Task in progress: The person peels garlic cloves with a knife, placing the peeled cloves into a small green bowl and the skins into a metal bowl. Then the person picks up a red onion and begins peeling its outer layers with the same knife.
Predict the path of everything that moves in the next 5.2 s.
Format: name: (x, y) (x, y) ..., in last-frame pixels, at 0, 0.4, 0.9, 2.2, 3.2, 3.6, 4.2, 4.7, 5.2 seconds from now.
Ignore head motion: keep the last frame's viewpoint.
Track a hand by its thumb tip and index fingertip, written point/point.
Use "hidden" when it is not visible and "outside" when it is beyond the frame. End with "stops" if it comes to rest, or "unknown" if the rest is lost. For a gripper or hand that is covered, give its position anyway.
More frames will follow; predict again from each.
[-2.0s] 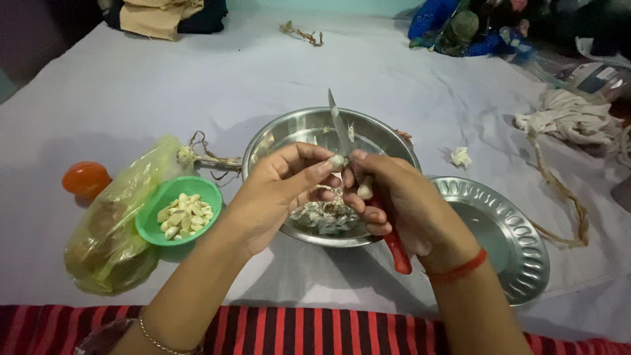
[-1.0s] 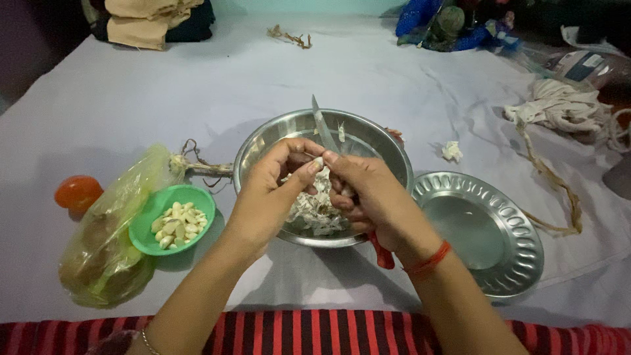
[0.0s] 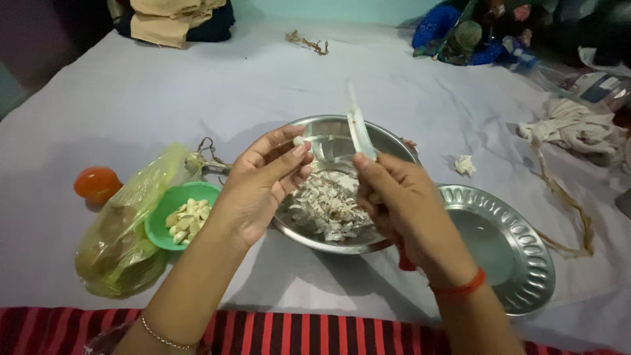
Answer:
red-handled knife: (372, 168) (368, 180) (361, 169) (371, 169) (366, 173) (362, 172) (367, 171) (373, 166) (387, 168)
garlic clove: (299, 142) (324, 159) (336, 170) (326, 161) (327, 168) (333, 173) (335, 177) (332, 167) hidden
left hand: (300, 146)/(302, 132) (321, 169)/(332, 151) (326, 177)/(343, 165) (321, 172)/(328, 156) (327, 175)/(332, 149) (325, 169)/(335, 159) (325, 173)/(337, 162) (329, 176)/(339, 155) (237, 171)/(242, 158)
right hand: (364, 158)/(367, 191) (351, 179)/(353, 193) (349, 166)/(357, 200) (348, 175)/(348, 170) (341, 183)/(343, 182) (345, 183)/(354, 185) (347, 181)/(348, 179) (352, 167)/(352, 177) (363, 175)/(374, 185)

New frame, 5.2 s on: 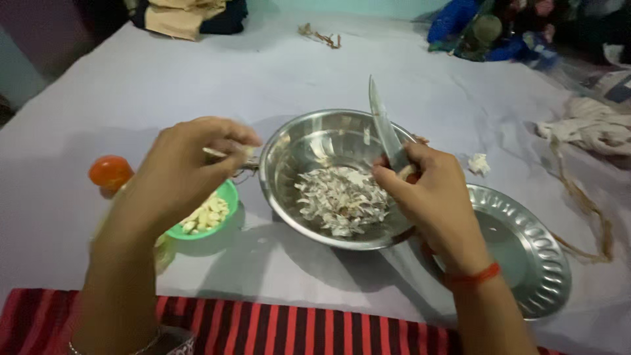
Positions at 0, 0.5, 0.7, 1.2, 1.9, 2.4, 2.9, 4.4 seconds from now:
red-handled knife: (399, 161) (423, 149) (441, 148) (451, 140) (467, 135) (468, 134) (469, 142) outside
steel bowl of peels: (343, 179) (343, 179) (343, 179) (348, 164) (312, 74) (278, 82) (279, 77) (279, 77)
bent dry garlic stalk: (582, 199) (582, 199) (582, 199) (582, 199) (582, 199) (582, 199) (582, 199) outside
small garlic husk scrap: hidden hidden hidden hidden (355, 119) (355, 119) (360, 106) hidden
left hand: (246, 159)/(252, 146) (272, 208)/(278, 161) (285, 240)/(295, 158) (317, 223)/(319, 192) (299, 125)/(299, 102) (280, 126)/(272, 100) (341, 131)/(358, 111) (478, 154)/(490, 151)
right hand: (375, 166)/(386, 178) (401, 148)/(402, 148) (423, 135)/(418, 141) (436, 128)/(429, 136) (454, 122)/(447, 138) (453, 121)/(446, 136) (450, 130)/(447, 132) outside

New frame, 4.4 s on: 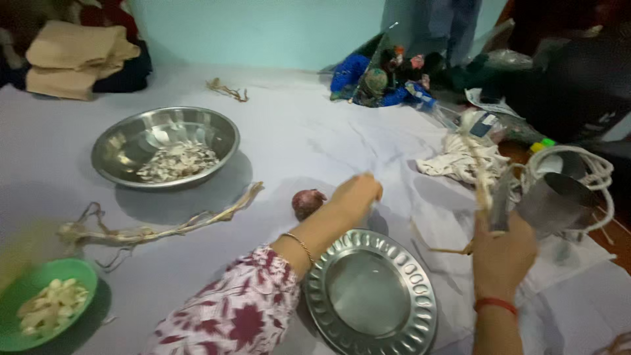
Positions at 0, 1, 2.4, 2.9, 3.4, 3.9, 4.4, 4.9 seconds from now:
red-handled knife: (498, 219) (286, 155) (304, 197) (225, 226) (231, 211) (205, 227) (202, 220) (192, 230)
steel bowl of peels: (167, 147) (188, 170) (196, 250) (186, 255) stops
red onion: (309, 204) (309, 204) (261, 191) (166, 239) (149, 237) (148, 239) (150, 238) (139, 232)
bent dry garlic stalk: (482, 197) (232, 156) (150, 193) stops
left hand: (368, 201)/(378, 198) (174, 230)/(189, 208) (203, 340)/(211, 297) (170, 251)/(191, 204) (150, 226)/(183, 209) (158, 234)/(176, 202) (166, 233)/(177, 198) (162, 226)/(160, 196)
right hand: (477, 211)/(501, 220) (272, 140)/(276, 144) (252, 202)/(284, 177) (183, 269)/(215, 200) (236, 215)/(231, 202) (158, 270)/(213, 247) (169, 263)/(211, 232) (168, 252)/(198, 249)

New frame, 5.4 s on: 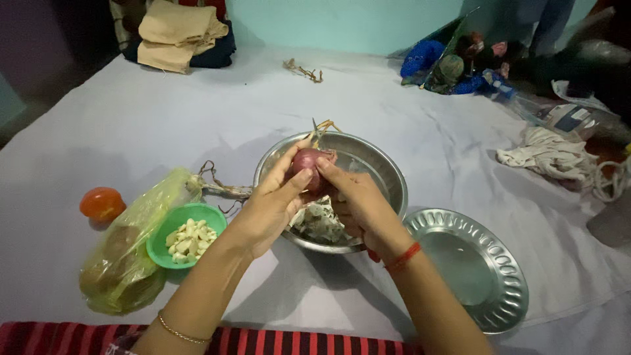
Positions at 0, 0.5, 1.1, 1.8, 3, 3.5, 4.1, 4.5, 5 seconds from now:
red-handled knife: (335, 189) (334, 196) (334, 194) (372, 172) (344, 252) (355, 257) stops
red onion: (312, 170) (309, 169) (307, 165) (280, 165) (321, 181) (332, 177) stops
left hand: (306, 170)/(308, 142) (306, 170)/(304, 144) (313, 178)/(303, 142) (283, 164)/(272, 144) (337, 192)/(349, 204) (331, 191)/(347, 200) (324, 188)/(348, 205) (326, 185)/(346, 209) (329, 191)/(343, 216)
right hand: (324, 161)/(328, 194) (324, 157)/(344, 197) (330, 153)/(337, 190) (347, 168)/(371, 166) (350, 205)/(361, 211) (366, 216)/(368, 218) (359, 211)/(364, 219) (366, 218)/(349, 200) (365, 220)/(361, 218)

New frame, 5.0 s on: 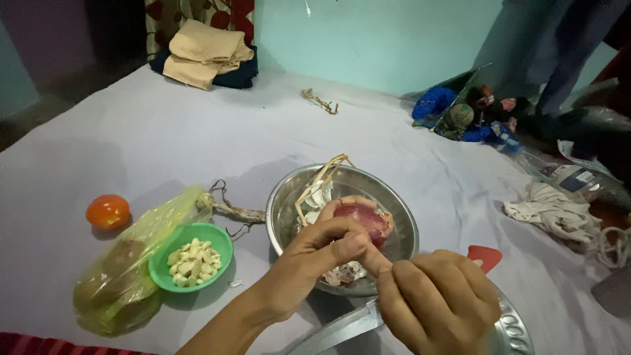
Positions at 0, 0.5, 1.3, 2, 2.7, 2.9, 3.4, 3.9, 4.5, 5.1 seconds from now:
red-handled knife: (375, 313) (367, 315) (380, 312) (404, 203) (360, 213) (358, 203) (347, 192) (353, 199) (372, 212) (360, 210)
red onion: (360, 223) (360, 223) (358, 222) (332, 225) (333, 214) (333, 213) (328, 214) (321, 204) (318, 214) (328, 216)
left hand: (357, 236)/(367, 262) (356, 237)/(365, 264) (358, 241)/(367, 259) (333, 214)/(342, 215) (337, 232)/(328, 191) (341, 236)/(333, 191) (343, 235)/(332, 192) (336, 221)/(319, 183) (335, 237)/(322, 191) (333, 219)/(336, 190)
right hand: (388, 269)/(388, 269) (370, 259)/(374, 272) (387, 269)/(392, 266) (374, 207)/(406, 206) (366, 199)/(362, 228) (357, 201)/(359, 229) (350, 210)/(354, 213) (357, 219)/(367, 214) (375, 209)/(378, 224) (351, 209)/(347, 228)

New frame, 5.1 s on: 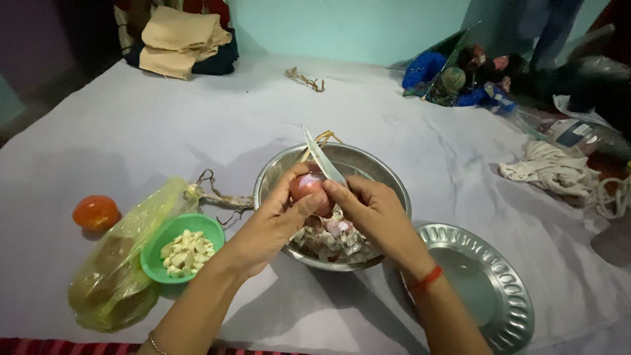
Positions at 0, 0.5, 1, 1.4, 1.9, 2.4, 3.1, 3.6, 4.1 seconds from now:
red-handled knife: (341, 183) (337, 183) (333, 175) (354, 206) (344, 190) (343, 189) (321, 187) (366, 197) (347, 190)
red onion: (311, 193) (309, 193) (295, 183) (293, 189) (306, 194) (310, 189) (302, 185) (290, 184) (309, 191)
left hand: (314, 195)/(317, 167) (313, 195)/(316, 171) (314, 202)/(303, 163) (311, 209)/(286, 165) (316, 217)/(304, 173) (314, 212)/(309, 165) (317, 206)/(305, 167) (307, 203)/(295, 160) (319, 203)/(311, 169)
right hand: (330, 184)/(330, 204) (326, 187)/(332, 204) (341, 183)/(323, 189) (341, 218)/(365, 218) (341, 191)/(349, 212) (314, 200)/(344, 206) (318, 196)/(325, 196) (348, 203)/(374, 214) (320, 219)/(349, 197)

